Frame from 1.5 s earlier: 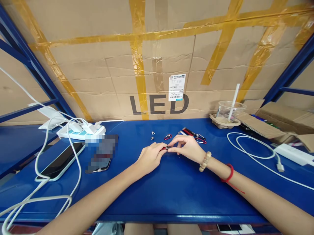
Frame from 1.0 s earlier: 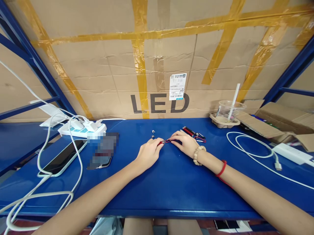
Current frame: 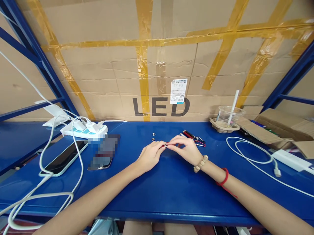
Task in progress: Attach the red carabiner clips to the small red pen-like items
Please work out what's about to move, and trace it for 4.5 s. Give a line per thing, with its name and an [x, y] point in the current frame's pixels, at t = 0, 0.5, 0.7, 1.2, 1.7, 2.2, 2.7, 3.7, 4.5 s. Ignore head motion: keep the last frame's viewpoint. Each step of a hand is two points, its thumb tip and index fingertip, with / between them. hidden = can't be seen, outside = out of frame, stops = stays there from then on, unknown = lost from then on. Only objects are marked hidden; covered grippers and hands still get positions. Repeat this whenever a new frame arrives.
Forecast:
left hand: [164, 146]/[168, 147] [162, 145]/[166, 145] [162, 144]/[165, 145] [163, 145]/[167, 146] [166, 151]/[169, 152] [166, 152]/[170, 152] [163, 146]/[167, 145] [165, 151]/[164, 155] [167, 150]/[171, 147]
right hand: [168, 145]/[166, 146] [170, 146]/[168, 147] [169, 148]/[167, 148] [168, 145]/[166, 142] [168, 149]/[170, 149] [166, 149]/[172, 155] [168, 147]/[167, 142] [165, 152]/[172, 155] [168, 148]/[172, 151]

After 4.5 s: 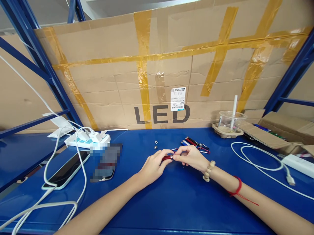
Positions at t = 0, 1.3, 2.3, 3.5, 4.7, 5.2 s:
red pen barrel: [167, 158] [167, 163] [162, 152] [168, 156] hidden hidden
left hand: [170, 159]/[174, 155] [170, 163]/[169, 166] [165, 151]/[166, 149] [169, 157]/[171, 159] [150, 141]/[155, 148] [168, 154]/[172, 159]
right hand: [171, 156]/[175, 159] [173, 161]/[176, 165] [175, 147]/[177, 150] [177, 153]/[175, 153] [178, 156]/[172, 156] [176, 157]/[169, 155]

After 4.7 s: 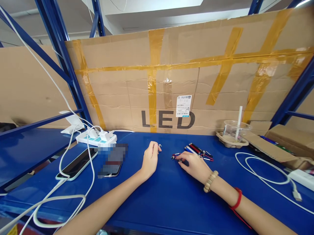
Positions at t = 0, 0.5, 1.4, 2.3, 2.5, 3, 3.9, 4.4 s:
red pen barrel: hidden hidden hidden [166, 155] [166, 156] [166, 158] [168, 162] [164, 158]
left hand: [156, 143]/[160, 150] [172, 157]/[175, 162] [163, 149]/[165, 151] [169, 155]/[170, 158] [169, 155]/[170, 156] [170, 156]/[169, 158] [174, 161]/[170, 164] [170, 156]/[168, 159]
right hand: [181, 161]/[175, 160] [180, 161]/[173, 159] [181, 160]/[178, 153] [178, 161]/[174, 159] [178, 161]/[174, 158] [174, 163]/[176, 164] [174, 161]/[172, 163] [173, 164]/[171, 164]

